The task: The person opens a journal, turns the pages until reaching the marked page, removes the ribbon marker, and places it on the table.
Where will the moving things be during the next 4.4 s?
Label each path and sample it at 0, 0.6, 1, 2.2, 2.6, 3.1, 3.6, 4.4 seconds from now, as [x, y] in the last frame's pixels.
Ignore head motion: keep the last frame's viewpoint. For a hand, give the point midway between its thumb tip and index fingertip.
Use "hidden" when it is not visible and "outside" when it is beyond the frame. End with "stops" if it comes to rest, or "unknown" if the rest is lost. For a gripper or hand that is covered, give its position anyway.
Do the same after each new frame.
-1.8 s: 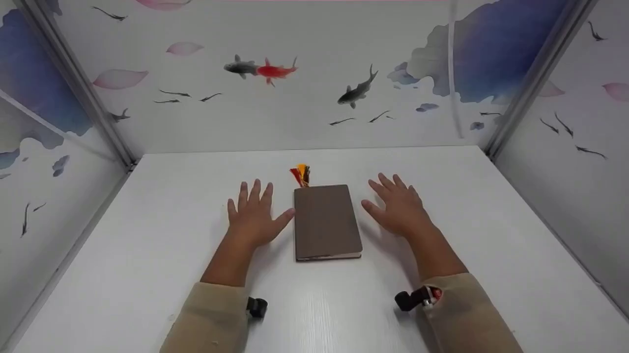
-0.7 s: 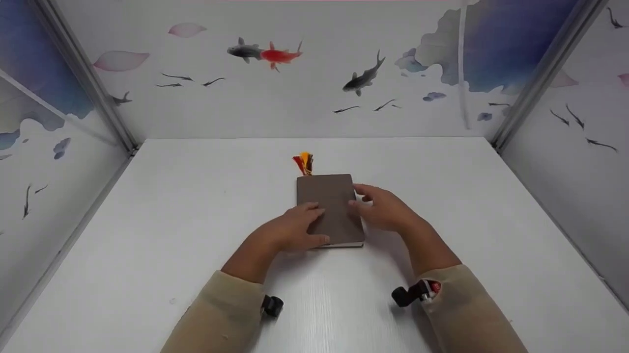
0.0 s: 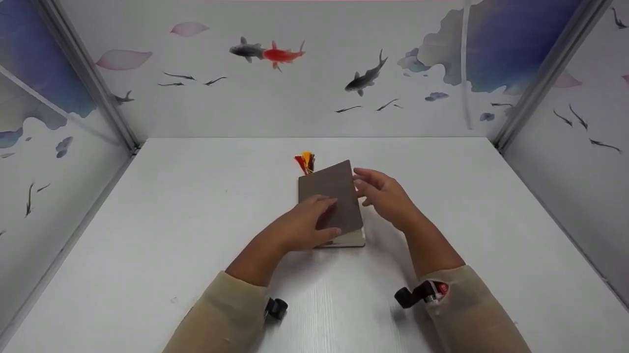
brown hardcover journal: [331, 207] [330, 206] [329, 207] [302, 209] stops
left hand: [344, 218] [350, 202] [333, 191] [286, 205] [291, 219] [291, 227] stops
right hand: [358, 177] [354, 172] [347, 185] [341, 222] [340, 226] [344, 228] [349, 234] [354, 236]

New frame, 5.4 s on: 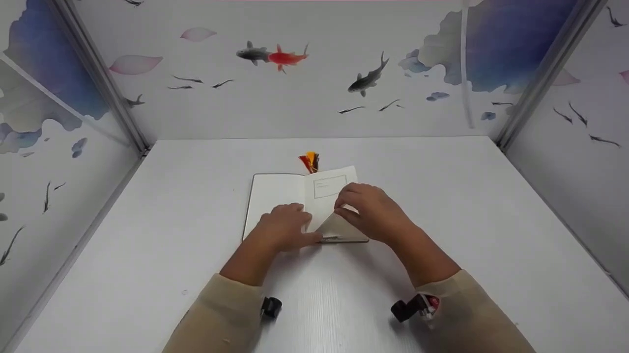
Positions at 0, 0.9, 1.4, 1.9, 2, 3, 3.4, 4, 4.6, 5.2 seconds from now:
left hand: [320, 228] [312, 190] [311, 188] [310, 199] [308, 199] [305, 202] [303, 206] [301, 212] [299, 216] [299, 217]
right hand: [341, 213] [351, 204] [349, 217] [348, 220] stops

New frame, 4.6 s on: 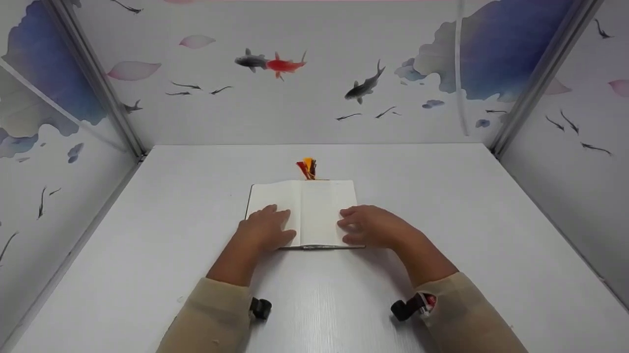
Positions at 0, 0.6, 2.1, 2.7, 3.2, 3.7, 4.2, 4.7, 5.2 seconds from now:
left hand: [296, 222] [296, 223] [306, 222] [303, 233] [309, 226] [310, 202] [311, 196] [309, 208] [301, 218]
right hand: [346, 232] [348, 239] [344, 219] [336, 213] [333, 212] [335, 203] [346, 217] unknown

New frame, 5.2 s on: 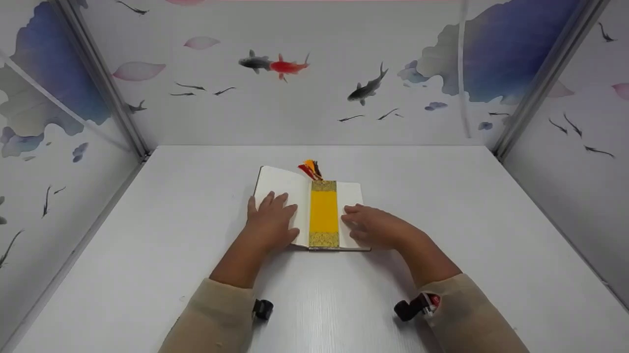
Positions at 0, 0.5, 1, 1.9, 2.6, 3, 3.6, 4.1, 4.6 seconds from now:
yellow bookmark with tassel: [323, 214] [323, 214] [323, 213] [336, 215] [350, 215] [349, 215] [356, 213] [363, 207] [388, 209]
right hand: [350, 227] [349, 227] [339, 215] [325, 218] [339, 218] [356, 204] [370, 205] [380, 199] [403, 201]

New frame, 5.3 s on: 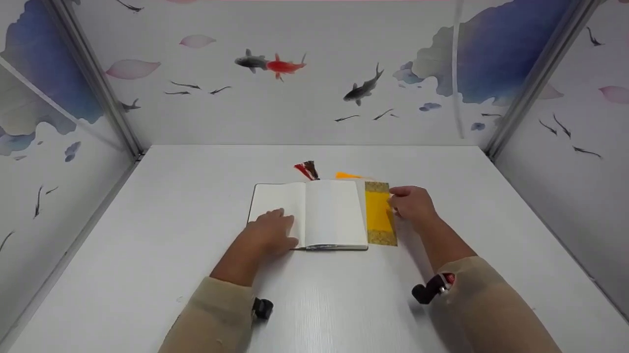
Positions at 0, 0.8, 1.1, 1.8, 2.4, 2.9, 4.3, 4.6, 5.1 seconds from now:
right hand: [393, 197] [362, 203] [353, 212] [347, 231] [350, 242] [354, 230] [350, 206] [352, 223] [350, 231]

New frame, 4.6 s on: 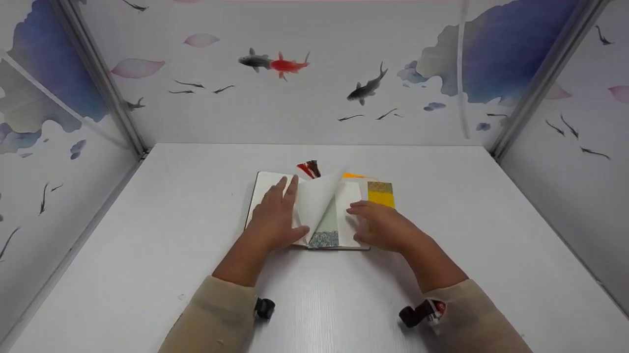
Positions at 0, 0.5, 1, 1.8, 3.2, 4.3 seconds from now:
left hand: [307, 203] [311, 209] [311, 211] [308, 220] [305, 227] [305, 228]
right hand: [354, 223] [352, 231] [352, 232] [352, 233] [337, 222] unknown

